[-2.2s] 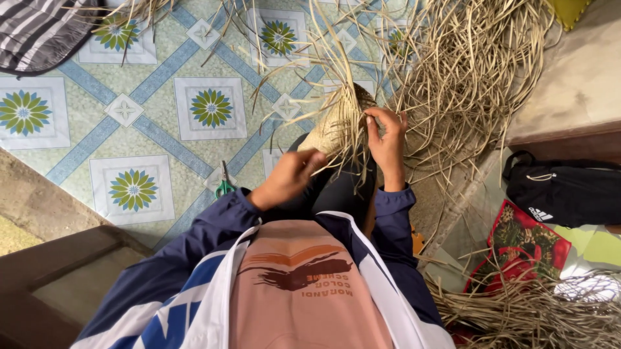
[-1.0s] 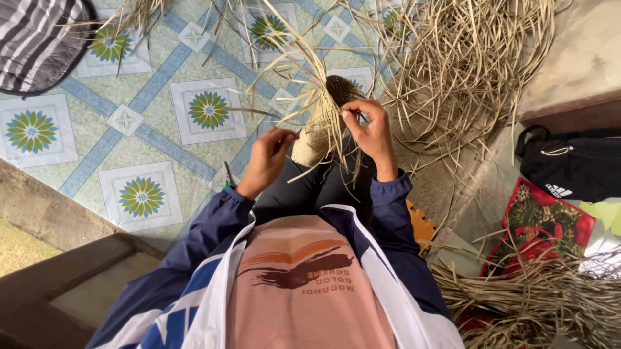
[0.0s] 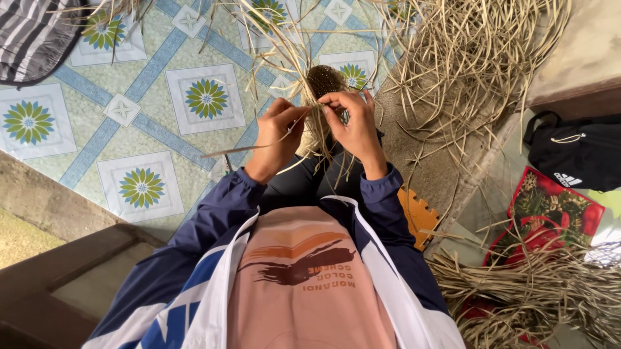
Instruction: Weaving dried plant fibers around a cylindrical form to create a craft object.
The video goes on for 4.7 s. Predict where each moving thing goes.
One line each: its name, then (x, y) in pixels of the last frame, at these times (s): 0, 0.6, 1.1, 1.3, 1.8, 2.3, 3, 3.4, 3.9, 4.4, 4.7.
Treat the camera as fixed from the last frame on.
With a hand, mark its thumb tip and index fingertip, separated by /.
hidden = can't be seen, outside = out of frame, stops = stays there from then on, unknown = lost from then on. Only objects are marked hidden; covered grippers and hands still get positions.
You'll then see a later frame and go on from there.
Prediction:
left hand: (304, 114)/(312, 111) (303, 112)/(310, 112) (310, 112)/(312, 110) (311, 108)/(313, 107) (315, 113)/(317, 111) (316, 117)/(320, 114) (316, 111)/(320, 111) (316, 107)/(322, 108) (312, 109)/(323, 110) (308, 111)/(323, 112) (310, 114)/(317, 112)
right hand: (324, 109)/(318, 103) (324, 110)/(315, 105) (327, 107)/(321, 103) (322, 107)/(316, 101) (341, 73)/(336, 68) (383, 54)/(378, 38) (338, 110)/(339, 113) (341, 108)/(343, 112) stops

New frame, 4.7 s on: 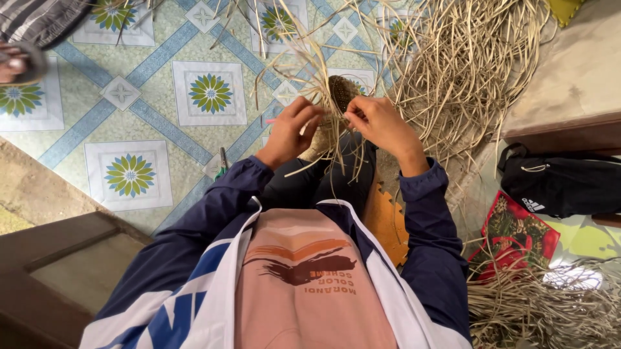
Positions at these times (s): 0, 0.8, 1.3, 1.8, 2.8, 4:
left hand: (319, 116)/(326, 115) (327, 133)/(327, 134) (301, 140)/(299, 140) (278, 139)/(276, 139) (240, 93)/(240, 95) (327, 108)/(333, 106)
right hand: (349, 113)/(352, 117) (337, 121)/(382, 64) (340, 117)/(346, 100) (343, 109)/(349, 93) (350, 105)/(344, 104) (344, 100)/(346, 95)

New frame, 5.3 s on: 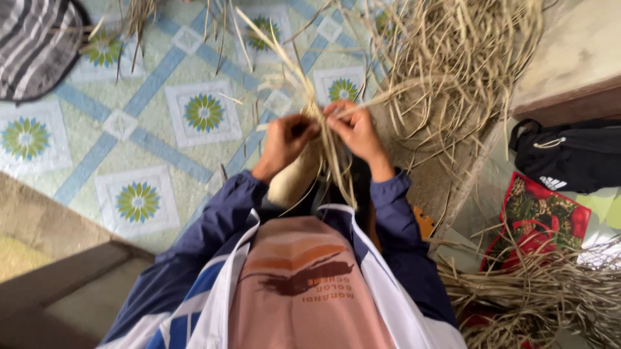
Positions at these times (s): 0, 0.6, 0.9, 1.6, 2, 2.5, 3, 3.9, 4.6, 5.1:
woven straw cylinder with loose fiber ends: (302, 155) (305, 192) (305, 176) (309, 178) (305, 189) (313, 190) (314, 188) (306, 197) stops
left hand: (316, 130)/(314, 128) (311, 176)/(316, 166) (304, 166)/(311, 159) (307, 162)/(315, 156) (310, 172)/(314, 164) (328, 171)/(334, 167) (322, 171)/(330, 167) (313, 167)/(327, 168) (306, 173)/(323, 171) (304, 174)/(313, 171)
right hand: (328, 120)/(325, 110) (323, 172)/(323, 160) (320, 163)/(318, 153) (323, 157)/(322, 148) (346, 143)/(342, 145) (376, 128)/(370, 128) (352, 158)/(348, 147) (342, 174)/(341, 176) (340, 173)/(340, 175) (335, 172)/(333, 172)

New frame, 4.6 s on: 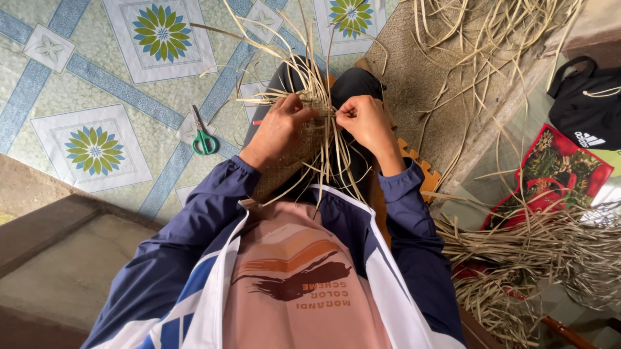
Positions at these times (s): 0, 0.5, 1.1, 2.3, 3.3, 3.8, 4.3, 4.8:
woven straw cylinder with loose fiber ends: (298, 148) (294, 148) (295, 145) (325, 124) (317, 101) (311, 120) (303, 136) (303, 139)
left hand: (300, 115)/(321, 114) (297, 118)/(308, 116) (290, 123)/(292, 113) (335, 97)/(336, 87) (267, 93)/(266, 92) (255, 103)/(253, 104) (318, 99)/(310, 91) (314, 91)/(311, 89)
right hand: (341, 116)/(341, 117) (336, 114)/(333, 114) (323, 111)/(322, 108) (335, 100)/(376, 53) (339, 84)/(345, 73) (337, 93)/(341, 82) (317, 100)/(327, 91) (319, 101)/(326, 93)

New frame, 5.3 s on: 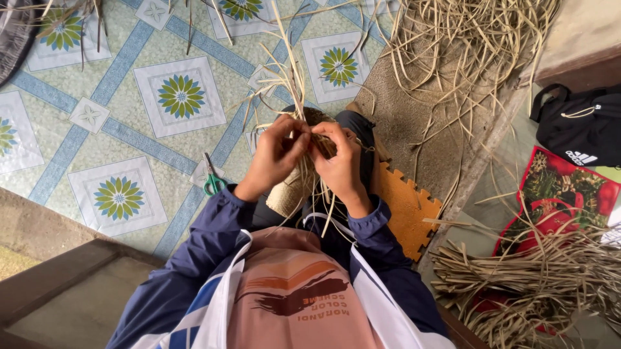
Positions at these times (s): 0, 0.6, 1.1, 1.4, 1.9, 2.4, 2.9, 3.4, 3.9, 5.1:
woven straw cylinder with loose fiber ends: (299, 168) (302, 169) (299, 175) (296, 179) (293, 181) (295, 182) (292, 184) stops
left hand: (309, 136)/(311, 135) (309, 130)/(308, 130) (311, 146)/(313, 141) (305, 150)/(307, 141) (302, 151)/(301, 148) (302, 146)/(300, 140) (309, 148)/(309, 143) (302, 155)/(301, 154) (301, 156)/(297, 154) (307, 151)/(303, 148)
right hand: (307, 141)/(312, 133) (313, 138)/(319, 133) (311, 144)/(317, 135) (309, 146)/(312, 140) (303, 150)/(305, 142) (304, 152)/(309, 141) (307, 151)/(310, 139) (310, 150)/(308, 145) (317, 151)/(314, 148) (317, 150)/(317, 149)

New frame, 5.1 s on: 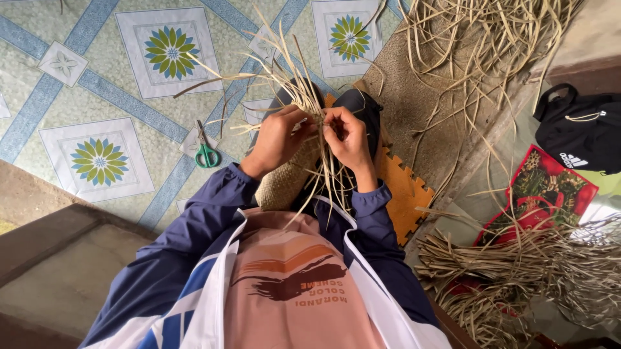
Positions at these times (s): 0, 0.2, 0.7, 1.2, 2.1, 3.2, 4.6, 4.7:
left hand: (315, 127)/(311, 123) (316, 125)/(310, 122) (309, 125)/(308, 124) (313, 127)/(312, 125) (310, 128)/(307, 125) (285, 135)/(284, 134) (298, 135)/(297, 133) (299, 135)/(298, 133)
right hand: (325, 126)/(325, 125) (325, 123)/(325, 123) (328, 125)/(325, 117) (322, 122)/(321, 119) (325, 121)/(337, 119) (320, 132)/(322, 122) (312, 135)/(312, 131) (312, 136)/(312, 130)

